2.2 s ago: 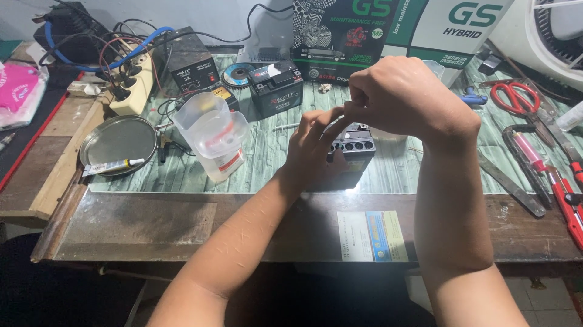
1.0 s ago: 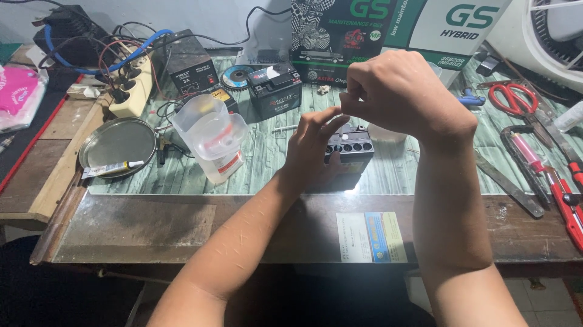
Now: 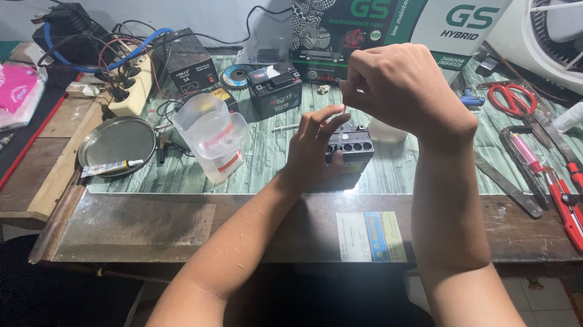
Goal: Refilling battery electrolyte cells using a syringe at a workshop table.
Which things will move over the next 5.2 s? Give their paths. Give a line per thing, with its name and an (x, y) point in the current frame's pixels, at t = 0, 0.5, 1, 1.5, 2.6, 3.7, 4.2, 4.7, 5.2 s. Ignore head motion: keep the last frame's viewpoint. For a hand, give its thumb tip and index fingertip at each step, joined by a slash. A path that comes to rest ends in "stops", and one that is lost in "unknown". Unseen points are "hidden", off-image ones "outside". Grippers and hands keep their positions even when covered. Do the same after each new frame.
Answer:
small clear plastic syringe: (344, 110) (345, 109) (345, 109) (344, 109) (345, 107) (346, 109) (324, 97) (456, 60) (486, 45)
left hand: (341, 147)/(345, 117) (343, 147)/(346, 116) (343, 148)/(346, 116) (342, 145)/(345, 116) (336, 146)/(345, 116) (342, 134)/(339, 133) (328, 128)/(327, 125) (318, 137)/(311, 110) (323, 135)/(317, 113)
right hand: (354, 84)/(368, 89) (360, 85)/(370, 91) (362, 82)/(371, 92) (359, 76)/(372, 88) (356, 66)/(378, 74) (353, 63)/(376, 70) (330, 53)/(300, 94) outside/(498, 44) outside/(533, 15)

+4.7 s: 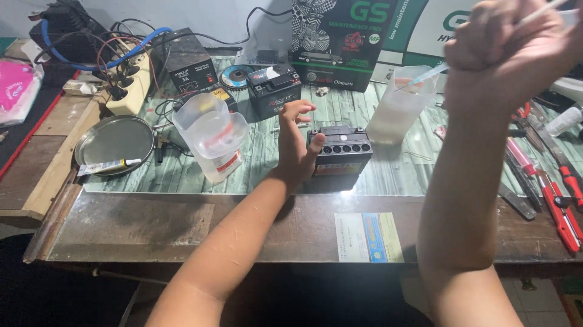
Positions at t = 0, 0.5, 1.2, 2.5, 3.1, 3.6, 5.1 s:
small clear plastic syringe: (455, 62) (483, 49) (472, 53) (332, 116) (329, 120) (321, 126) hidden
left hand: (319, 136)/(311, 110) (323, 135)/(317, 113) (325, 134)/(321, 117) (298, 127)/(320, 129) (299, 127)/(319, 129) (300, 125)/(319, 129) (328, 131)/(333, 121)
right hand: (568, 0)/(496, 47) outside/(529, 20) (530, 14)/outside (351, 56)/(347, 72) (349, 65)/(346, 77) (328, 81)/(331, 92) (325, 115)/(350, 117)

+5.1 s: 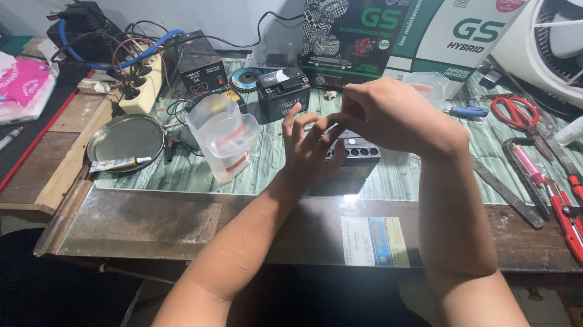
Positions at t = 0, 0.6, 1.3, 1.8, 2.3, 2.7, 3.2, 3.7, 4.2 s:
left hand: (336, 133)/(342, 124) (338, 139)/(337, 128) (340, 145)/(343, 127) (338, 144)/(341, 126) (340, 143)/(341, 126) (340, 143)/(342, 124) (321, 144)/(341, 122) (325, 145)/(342, 122) (326, 147)/(342, 122)
right hand: (335, 117)/(359, 120) (341, 118)/(361, 122) (331, 123)/(363, 122) (328, 125)/(359, 123) (328, 125)/(356, 119) (331, 123)/(356, 117) (341, 106)/(352, 107) (349, 89)/(360, 98) (349, 84)/(365, 90)

